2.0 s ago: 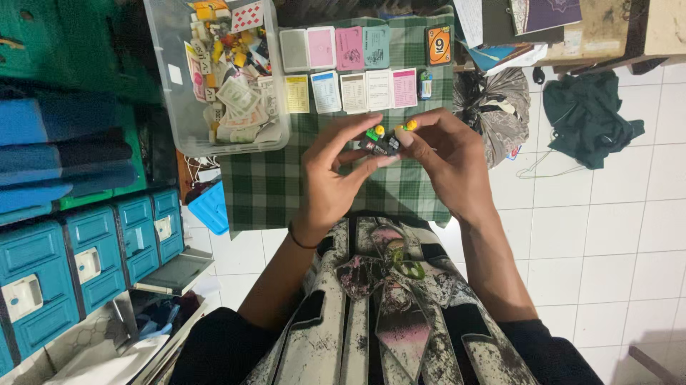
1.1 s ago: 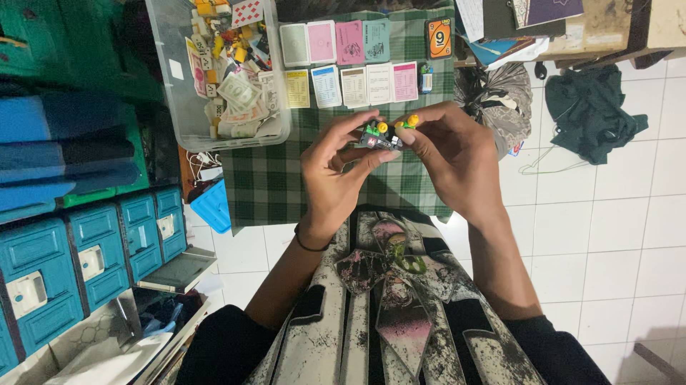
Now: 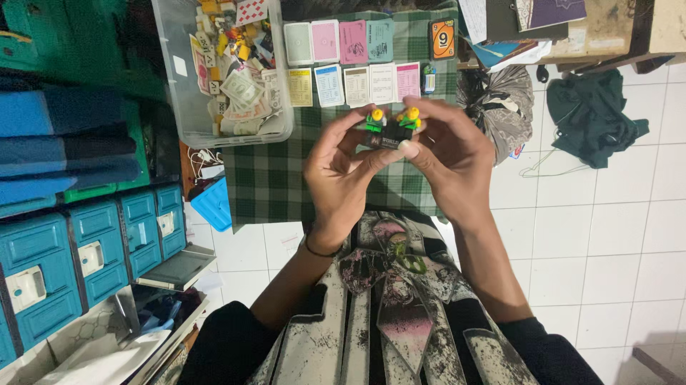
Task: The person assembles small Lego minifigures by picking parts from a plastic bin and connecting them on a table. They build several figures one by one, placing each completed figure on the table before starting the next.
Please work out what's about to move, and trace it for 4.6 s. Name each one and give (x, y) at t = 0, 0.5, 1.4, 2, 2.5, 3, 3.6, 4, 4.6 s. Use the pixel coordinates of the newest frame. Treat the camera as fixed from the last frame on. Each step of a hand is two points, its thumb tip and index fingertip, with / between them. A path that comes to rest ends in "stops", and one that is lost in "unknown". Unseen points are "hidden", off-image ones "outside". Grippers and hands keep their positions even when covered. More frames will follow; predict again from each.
left hand: (394, 152)/(368, 109) (401, 156)/(375, 112) (395, 154)/(365, 117) (402, 154)/(374, 120) (394, 146)/(368, 118) (395, 145)/(378, 116) (386, 134)/(380, 123) (386, 134)/(373, 115) (382, 133)/(372, 123)
right hand: (403, 146)/(413, 106) (422, 127)/(426, 117) (401, 151)/(411, 128) (405, 147)/(418, 135) (403, 150)/(415, 117) (404, 143)/(406, 121) (398, 128)/(404, 120) (396, 122)/(399, 115) (397, 122)/(402, 118)

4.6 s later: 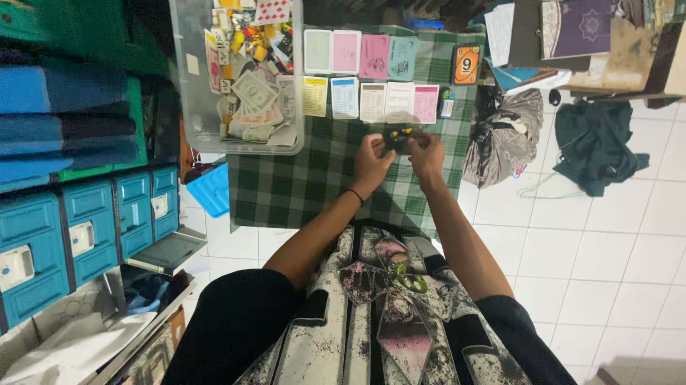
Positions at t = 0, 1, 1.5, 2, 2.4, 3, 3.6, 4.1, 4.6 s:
black Lego base with two green minifigures: (399, 138) (404, 123) (404, 123) (404, 123) (404, 123) (412, 125) (437, 124) (483, 93) (469, 97)
black Lego base with red brick: hidden hidden hidden (278, 52) (327, 117) (369, 147) stops
left hand: (395, 150)/(386, 137) (292, 51)/(280, 37) (293, 44)/(283, 37) (274, 61)/(264, 53) (318, 122)/(314, 113) (367, 145)/(363, 137) (372, 159)/(363, 136) (373, 163)/(367, 139) (368, 156)/(363, 143)
right hand: (411, 139)/(416, 134) (409, 144)/(412, 141) (412, 151)/(417, 148) (411, 151)/(417, 147) (414, 155)/(425, 147) (416, 142)/(428, 122) (442, 128)/(443, 121) (483, 103)/(490, 99) (471, 121)/(489, 118)

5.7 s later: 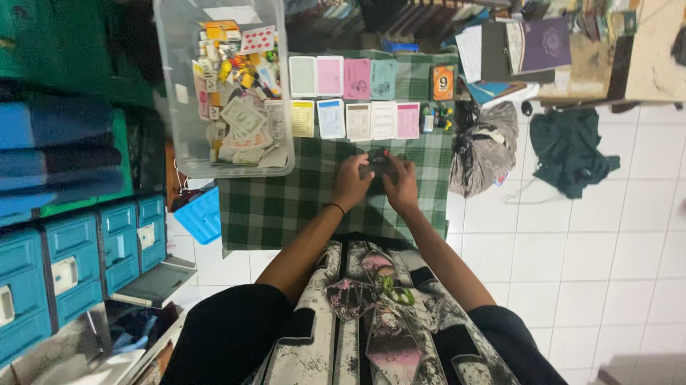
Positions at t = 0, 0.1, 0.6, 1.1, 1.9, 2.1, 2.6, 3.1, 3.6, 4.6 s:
red Lego minifigure: hidden hidden hidden hidden (259, 93) (269, 116) (366, 171) (409, 200) (404, 193) (406, 192)
left hand: (374, 170)/(370, 155) (375, 169)/(371, 154) (236, 70)/(236, 68) (281, 80)/(272, 77) (268, 95)/(260, 91) (279, 117)/(272, 112) (381, 177)/(365, 172) (413, 219)/(403, 212) (397, 208)/(390, 195) (399, 204)/(397, 195)
right hand: (385, 177)/(388, 153) (384, 176)/(388, 152) (382, 175)/(388, 153) (379, 177)/(375, 152) (386, 177)/(385, 154) (390, 176)/(391, 155) (398, 188)/(395, 177) (413, 210)/(413, 196) (414, 204)/(412, 191) (414, 194)/(411, 185)

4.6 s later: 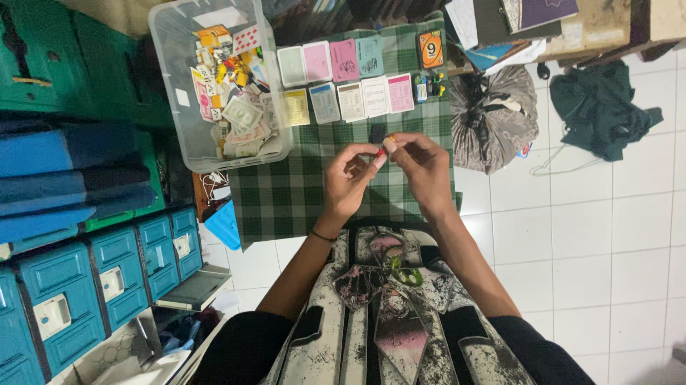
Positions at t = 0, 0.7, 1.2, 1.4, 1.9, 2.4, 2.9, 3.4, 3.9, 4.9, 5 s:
black Lego base with red brick: (377, 133) (379, 131) (373, 140) (381, 144) (380, 158) (375, 144) (378, 147) (382, 158) (373, 159) stops
red Lego minifigure: (386, 147) (421, 133) (420, 130) (414, 132) (397, 140) (401, 136) (399, 141) (386, 143) (375, 146) stops
left hand: (382, 161)/(379, 153) (390, 137)/(369, 125) (380, 145)/(375, 138) (377, 149)/(374, 138) (385, 159)/(377, 146) (388, 166)/(367, 133) (380, 160)/(371, 129) (378, 165)/(376, 138) (362, 151)/(372, 139) (354, 159)/(365, 142) (359, 158)/(368, 144)
right hand: (391, 145)/(389, 139) (424, 131)/(424, 129) (423, 131)/(426, 130) (416, 133)/(420, 129) (397, 154)/(401, 136) (398, 147)/(410, 134) (400, 147)/(407, 123) (388, 151)/(390, 125) (378, 155)/(377, 127) (375, 154)/(378, 129) (377, 153)/(380, 131)

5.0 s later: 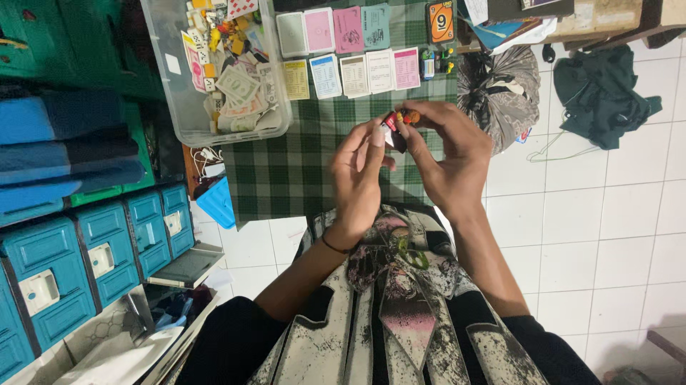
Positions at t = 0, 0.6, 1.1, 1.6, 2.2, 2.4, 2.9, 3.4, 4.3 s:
black Lego base with red brick: (393, 137) (396, 136) (408, 130) (417, 124) (411, 146) (407, 150) (403, 149) (418, 129) (407, 131)
red Lego minifigure: (400, 119) (404, 117) (413, 106) (408, 102) (401, 122) (396, 125) (388, 126) (402, 110) (393, 113)
left hand: (379, 133)/(388, 119) (382, 133)/(394, 126) (393, 131)/(399, 111) (395, 134)/(391, 108) (393, 143)/(400, 124) (385, 140)/(396, 129) (379, 144)/(389, 136) (388, 159)/(364, 100) (396, 149)/(382, 95)
right hand: (401, 128)/(407, 104) (406, 128)/(409, 104) (414, 115)/(420, 78) (408, 140)/(429, 78) (420, 165)/(432, 116) (416, 170)/(425, 124) (406, 173)/(421, 116) (423, 149)/(436, 109) (414, 147)/(423, 113)

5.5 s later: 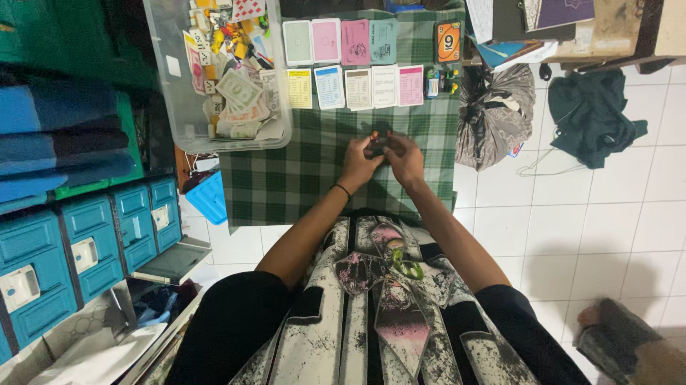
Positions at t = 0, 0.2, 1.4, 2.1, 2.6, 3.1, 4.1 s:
black Lego base with red brick: (379, 147) (380, 145) (388, 130) (388, 130) (388, 130) (388, 130) (395, 130)
red Lego minifigure: (374, 137) (374, 136) (382, 129) (382, 129) (382, 129) (382, 129) (388, 128)
white and yellow Lego minifigure: hidden hidden hidden (264, 63) (376, 147) (403, 172) (423, 152)
left hand: (384, 157)/(376, 135) (383, 159)/(373, 136) (241, 40)/(228, 28) (274, 63)/(260, 55) (378, 154)/(380, 140) (391, 171)/(385, 153) (393, 133)/(385, 127)
right hand: (385, 148)/(390, 135) (386, 149)/(390, 136) (387, 163)/(386, 165) (393, 155)/(389, 157) (406, 148)/(393, 149) (407, 172)/(404, 166) (423, 157)/(422, 148)

